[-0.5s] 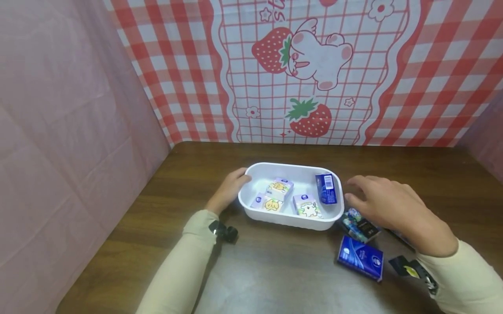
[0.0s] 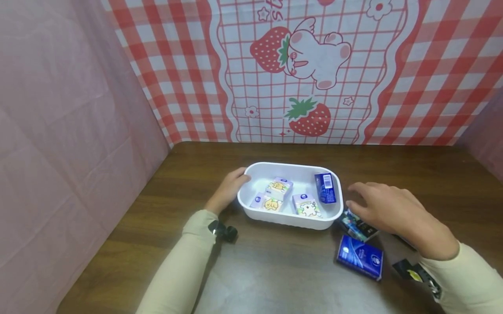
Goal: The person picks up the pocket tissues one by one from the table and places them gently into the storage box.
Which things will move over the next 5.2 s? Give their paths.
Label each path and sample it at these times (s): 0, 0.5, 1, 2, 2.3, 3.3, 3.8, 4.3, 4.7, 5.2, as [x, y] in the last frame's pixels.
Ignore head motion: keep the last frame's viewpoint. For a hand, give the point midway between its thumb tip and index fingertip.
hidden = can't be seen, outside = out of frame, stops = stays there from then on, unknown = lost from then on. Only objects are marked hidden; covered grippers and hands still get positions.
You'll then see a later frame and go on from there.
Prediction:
right hand: [350, 198] [349, 201] [346, 204] [347, 211] [345, 214] stops

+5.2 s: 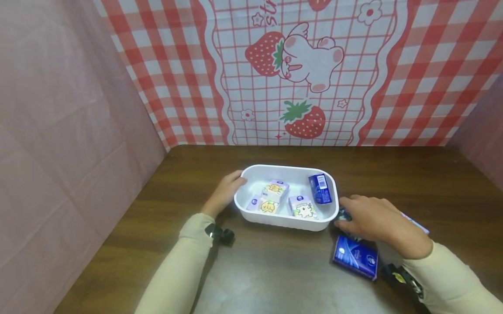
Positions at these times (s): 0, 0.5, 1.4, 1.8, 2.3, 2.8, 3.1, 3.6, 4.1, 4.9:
black and blue floral tissue pack: [347, 220] [347, 220] [348, 219] [348, 217] [350, 216] [349, 213] [350, 212] [351, 207] [351, 204] [349, 201]
right hand: [340, 215] [340, 211] [341, 209] [342, 208] [342, 206] [342, 204] [341, 201] [345, 197] [347, 194] [345, 192]

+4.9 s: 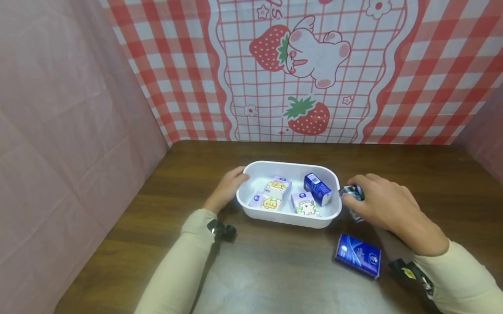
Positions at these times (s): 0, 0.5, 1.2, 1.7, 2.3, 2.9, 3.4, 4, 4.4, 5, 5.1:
black and blue floral tissue pack: [353, 200] [352, 198] [344, 195] [336, 190] [327, 186] [317, 185] [310, 186] [305, 190] [299, 195] [294, 200] [295, 200]
right hand: [349, 191] [348, 190] [341, 189] [333, 185] [324, 182] [315, 182] [308, 183] [303, 186] [296, 192] [292, 198] [292, 198]

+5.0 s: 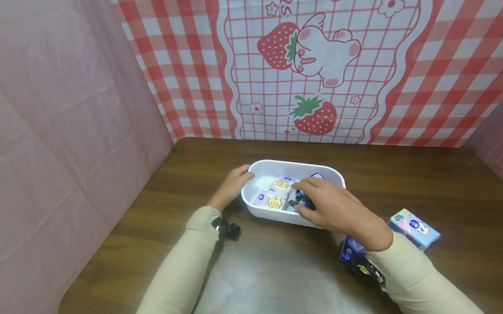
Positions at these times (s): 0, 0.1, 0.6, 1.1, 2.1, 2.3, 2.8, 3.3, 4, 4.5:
right hand: [298, 198] [298, 198] [299, 197] [301, 198] [316, 199] [320, 200] [329, 201] [343, 202] [352, 204] [358, 204]

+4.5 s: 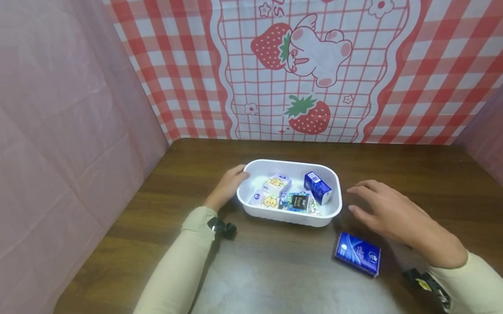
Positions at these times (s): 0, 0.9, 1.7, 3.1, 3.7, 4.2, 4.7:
pastel light-blue cartoon tissue pack: hidden hidden hidden [402, 229] [401, 229] [396, 224] [391, 223]
right hand: [352, 201] [360, 203] [368, 205] [385, 211] [384, 212] [382, 206] [379, 204]

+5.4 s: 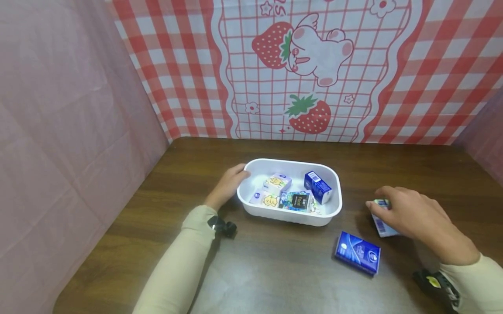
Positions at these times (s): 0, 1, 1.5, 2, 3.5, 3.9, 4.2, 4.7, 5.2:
pastel light-blue cartoon tissue pack: [384, 219] [380, 212] [377, 209] [372, 204] [357, 195] [349, 190] [343, 187] [334, 185] [326, 185]
right hand: [373, 200] [370, 194] [369, 191] [365, 187] [352, 178] [345, 174] [339, 171] [331, 171] [323, 170]

